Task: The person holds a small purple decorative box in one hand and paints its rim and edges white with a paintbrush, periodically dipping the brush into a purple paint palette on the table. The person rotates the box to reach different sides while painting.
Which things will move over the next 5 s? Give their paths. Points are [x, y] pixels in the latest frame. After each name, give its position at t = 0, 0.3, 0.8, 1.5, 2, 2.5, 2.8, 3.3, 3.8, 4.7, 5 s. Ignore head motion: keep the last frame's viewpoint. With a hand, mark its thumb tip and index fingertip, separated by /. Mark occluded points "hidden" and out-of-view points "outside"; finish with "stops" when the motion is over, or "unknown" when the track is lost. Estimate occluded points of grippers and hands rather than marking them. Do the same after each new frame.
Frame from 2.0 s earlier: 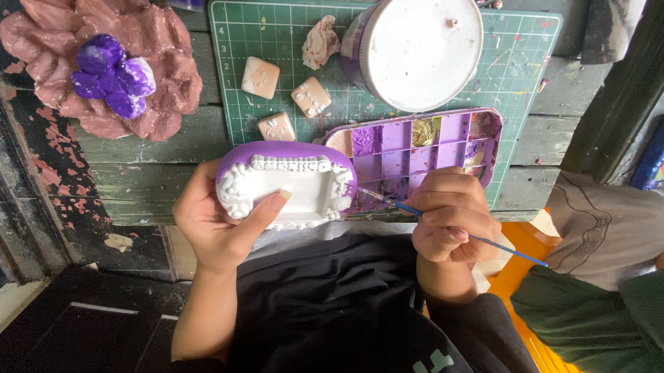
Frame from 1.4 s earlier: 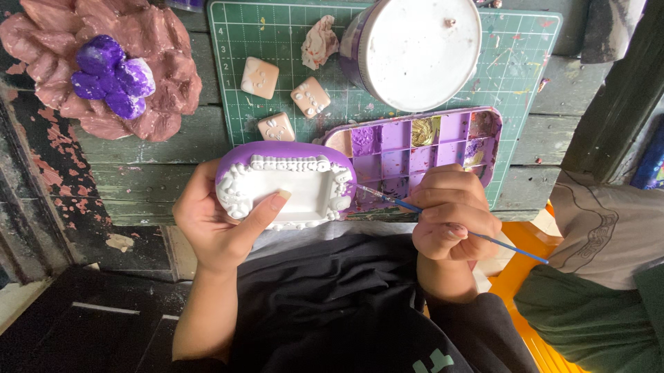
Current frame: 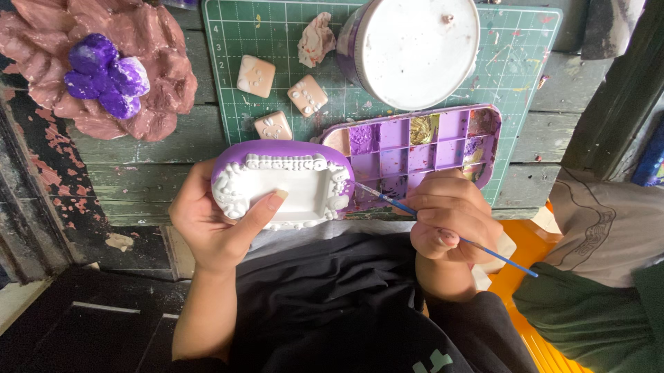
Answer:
thin blue paintbrush: [444, 228] [446, 227] [447, 228] [454, 233] [446, 246] [445, 246] [459, 233] [472, 205] [467, 215] stops
right hand: [447, 228]/[422, 212] [450, 230]/[424, 213] [456, 239]/[429, 216] [465, 255]/[432, 223] [437, 256]/[411, 226] [428, 254]/[408, 226] [454, 249]/[415, 219] [483, 217]/[441, 196] [467, 227]/[427, 206] [460, 227]/[423, 203] [459, 227]/[423, 201]

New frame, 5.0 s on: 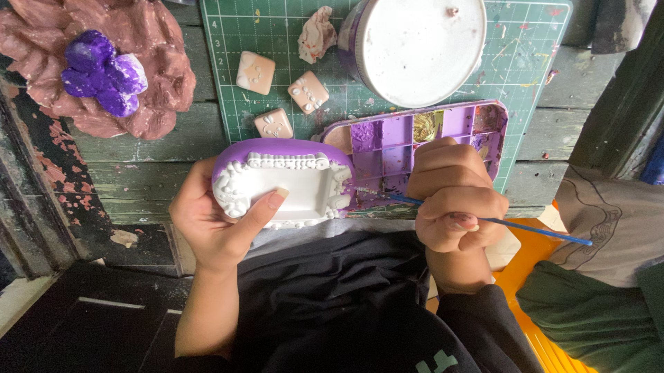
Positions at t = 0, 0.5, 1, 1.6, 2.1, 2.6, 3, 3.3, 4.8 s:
thin blue paintbrush: [469, 214] [471, 216] [472, 214] [470, 210] [467, 218] [471, 214] [468, 242] [453, 253] [449, 257]
right hand: [462, 227]/[426, 200] [462, 226]/[424, 203] [460, 222]/[425, 204] [457, 217]/[422, 200] [452, 224]/[420, 202] [459, 220]/[427, 198] [478, 263]/[431, 225] [439, 273]/[414, 234] [413, 254]/[410, 237]

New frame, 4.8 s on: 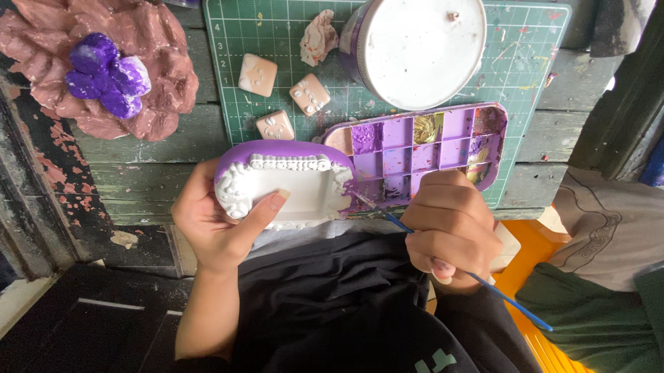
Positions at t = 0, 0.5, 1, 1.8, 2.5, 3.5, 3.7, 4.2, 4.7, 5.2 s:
thin blue paintbrush: [449, 258] [456, 259] [442, 275] [434, 276] [441, 270] [446, 272] [444, 270] [437, 273] [435, 271] [452, 265]
right hand: [414, 255]/[410, 238] [443, 267]/[417, 235] [420, 286]/[408, 237] [409, 274]/[402, 236] [423, 274]/[409, 234] [419, 268]/[408, 233] [419, 267]/[407, 230] [417, 278]/[406, 232] [405, 275]/[400, 232] [420, 260]/[406, 228]

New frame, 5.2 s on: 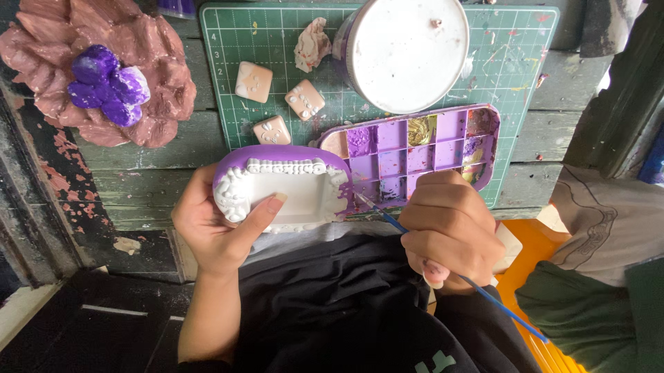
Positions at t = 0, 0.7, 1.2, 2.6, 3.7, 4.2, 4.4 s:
thin blue paintbrush: [448, 264] [468, 249] [457, 253] [456, 248] [444, 260] [445, 266] [441, 267]
right hand: [416, 260]/[403, 229] [447, 245]/[421, 224] [462, 284]/[420, 234] [440, 255]/[411, 229] [426, 269]/[400, 235] [430, 272]/[404, 239] [422, 276]/[397, 236]

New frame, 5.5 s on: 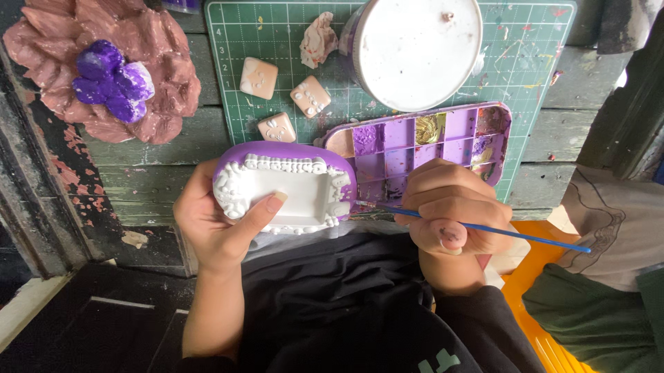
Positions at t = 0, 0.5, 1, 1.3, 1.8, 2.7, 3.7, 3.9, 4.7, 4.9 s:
thin blue paintbrush: [469, 225] [459, 251] [458, 252] [455, 253] [453, 256] [450, 256] [463, 256] [480, 251] [471, 244] [470, 242]
left hand: [274, 197]/[248, 164] [276, 197]/[251, 163] [277, 197]/[251, 164] [277, 196]/[252, 162] [278, 196]/[252, 162] [276, 195]/[251, 160] [275, 196]/[252, 158] [272, 195]/[249, 154] [262, 200]/[242, 142] [263, 199]/[242, 142]
right hand: [451, 231]/[428, 216] [429, 257]/[411, 228] [432, 268]/[411, 232] [426, 252]/[412, 230] [449, 278]/[416, 236] [442, 273]/[418, 235] [474, 280]/[430, 237] [507, 285]/[473, 237] [494, 271]/[471, 230] [503, 277]/[474, 236]

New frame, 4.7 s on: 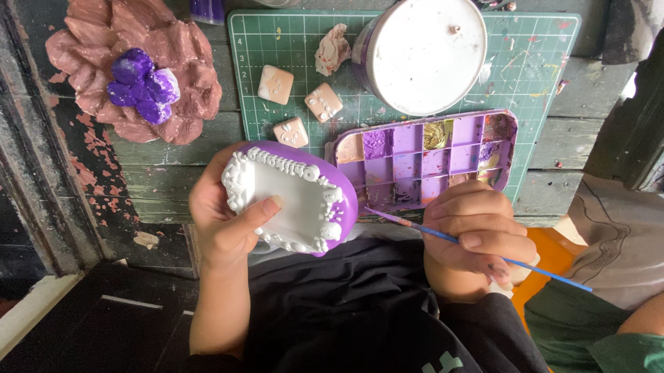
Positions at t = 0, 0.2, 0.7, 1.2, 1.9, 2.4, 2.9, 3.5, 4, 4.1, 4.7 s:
thin blue paintbrush: [477, 249] [476, 247] [464, 250] [459, 252] [451, 261] [442, 265] [486, 264] [453, 201] [452, 197] [452, 195] [489, 239]
left hand: [273, 201]/[255, 146] [274, 201]/[255, 146] [283, 198]/[248, 148] [284, 198]/[250, 148] [284, 199]/[250, 147] [283, 198]/[249, 149] [282, 203]/[249, 154] [278, 210]/[242, 161] stops
right hand: [500, 276]/[478, 235] [510, 281]/[481, 241] [482, 274]/[450, 235] [461, 265]/[432, 229] [450, 276]/[424, 239] [425, 275]/[411, 239] [530, 308]/[486, 259] [451, 185]/[440, 179] [447, 181]/[437, 172] [446, 180]/[436, 172] [521, 264]/[490, 233]

